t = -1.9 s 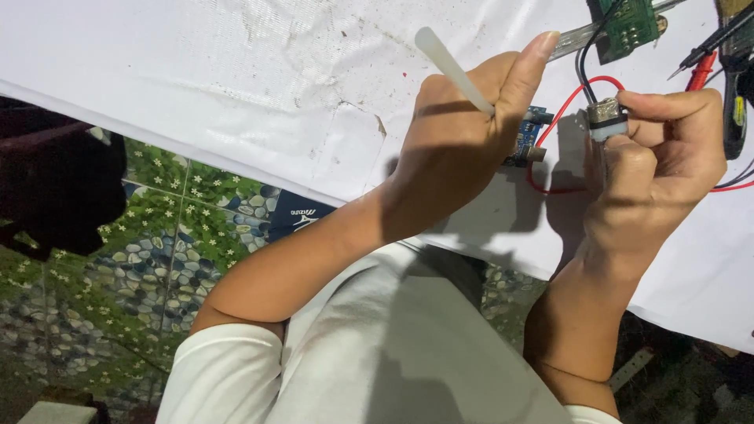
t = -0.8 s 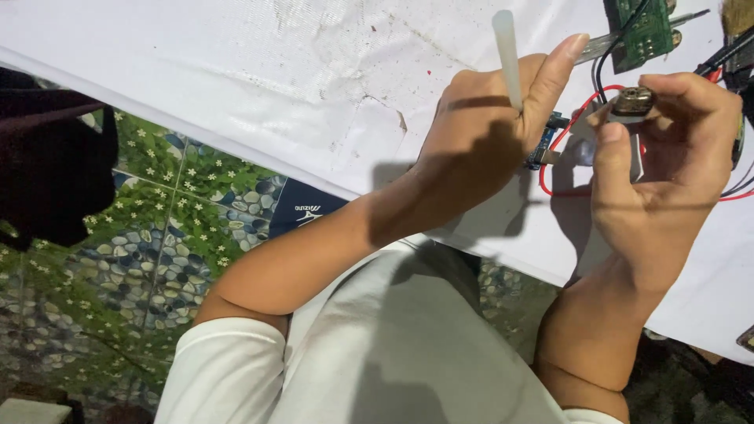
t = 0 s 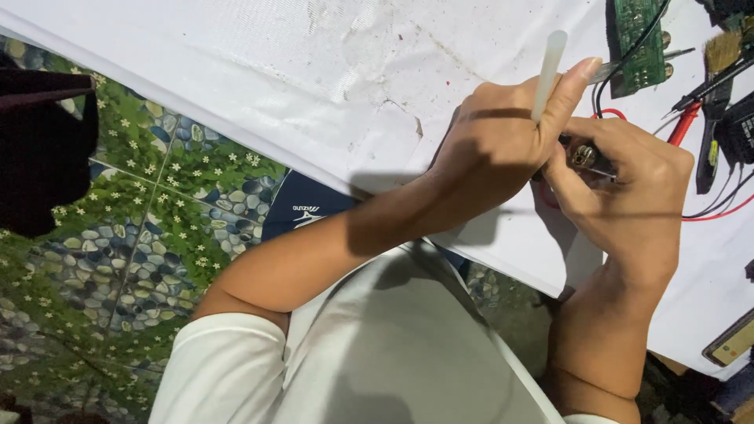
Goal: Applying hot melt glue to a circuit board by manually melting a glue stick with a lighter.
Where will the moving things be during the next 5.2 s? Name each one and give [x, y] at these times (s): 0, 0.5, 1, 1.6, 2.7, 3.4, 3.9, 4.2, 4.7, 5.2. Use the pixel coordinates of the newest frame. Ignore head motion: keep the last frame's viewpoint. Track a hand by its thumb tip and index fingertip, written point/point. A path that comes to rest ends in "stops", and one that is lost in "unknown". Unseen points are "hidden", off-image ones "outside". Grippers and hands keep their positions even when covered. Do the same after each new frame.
translucent glue stick: [547, 77] [558, 78] [555, 79] [545, 83] [514, 95] [517, 102] [486, 75] [487, 81] [485, 74] [492, 68]
lighter with metal top: [586, 158] [589, 159] [584, 160] [581, 160] [589, 159] [580, 160] [577, 164] [570, 166] [561, 167] [583, 163]
blue circuit board: [540, 172] [541, 173] [539, 173] [539, 173] [539, 158] [540, 160] [531, 155] stops
left hand: [531, 99]/[582, 69] [552, 115]/[583, 65] [563, 112]/[583, 66] [548, 101]/[577, 64] [531, 97]/[565, 55] [532, 92]/[566, 58] [551, 80]/[556, 74] [533, 83]/[554, 41] [539, 79]/[549, 36] [544, 69]/[547, 35]
right hand: [559, 139]/[556, 125] [568, 151]/[565, 137] [575, 161]/[564, 138] [578, 167]/[562, 138] [579, 155]/[562, 130] [565, 146]/[559, 134] [567, 155]/[554, 134] [578, 167]/[555, 137] [563, 171]/[566, 148] [576, 163]/[562, 131]

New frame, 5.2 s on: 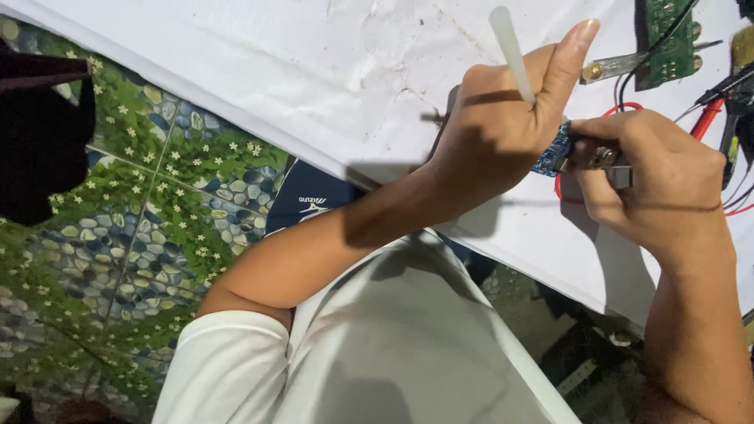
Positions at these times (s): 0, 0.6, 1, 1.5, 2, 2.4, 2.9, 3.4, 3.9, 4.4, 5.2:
translucent glue stick: [515, 57] [531, 55] [534, 57] [541, 61] [551, 58] [551, 56] [560, 54] [570, 54] [564, 50] [502, 30] [495, 37]
lighter with metal top: [604, 158] [600, 149] [608, 148] [628, 168] [607, 169] [592, 173] [577, 176] [593, 176] [586, 175] [589, 177] [612, 160]
blue circuit board: [553, 150] [555, 150] [558, 151] [563, 153] [563, 156] [556, 165] [555, 168] [554, 170] [550, 163] [546, 155] [544, 156]
left hand: [569, 58]/[579, 21] [569, 83]/[590, 18] [567, 87]/[589, 20] [580, 87]/[590, 25] [555, 91]/[590, 27] [563, 98]/[588, 27] [574, 105]/[586, 26] [574, 102]/[596, 30] [573, 100]/[595, 23] [575, 34]/[527, 107] [569, 39]/[525, 110]
right hand: [597, 157]/[584, 124] [602, 157]/[593, 130] [613, 161]/[605, 130] [598, 147]/[601, 136] [622, 171]/[591, 125] [626, 173]/[589, 128] [611, 156]/[580, 136] [619, 174]/[584, 129] [618, 167]/[586, 142] [615, 165]/[590, 141] [609, 166]/[587, 144]

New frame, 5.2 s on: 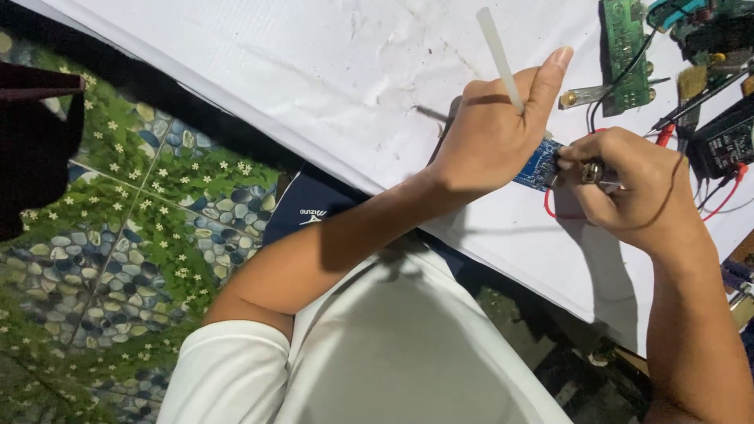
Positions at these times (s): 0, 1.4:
translucent glue stick: [502, 62] [510, 49]
lighter with metal top: [591, 172] [617, 133]
left hand: [563, 64]/[524, 123] [560, 53]/[514, 104]
right hand: [589, 178]/[570, 159] [570, 146]/[578, 143]

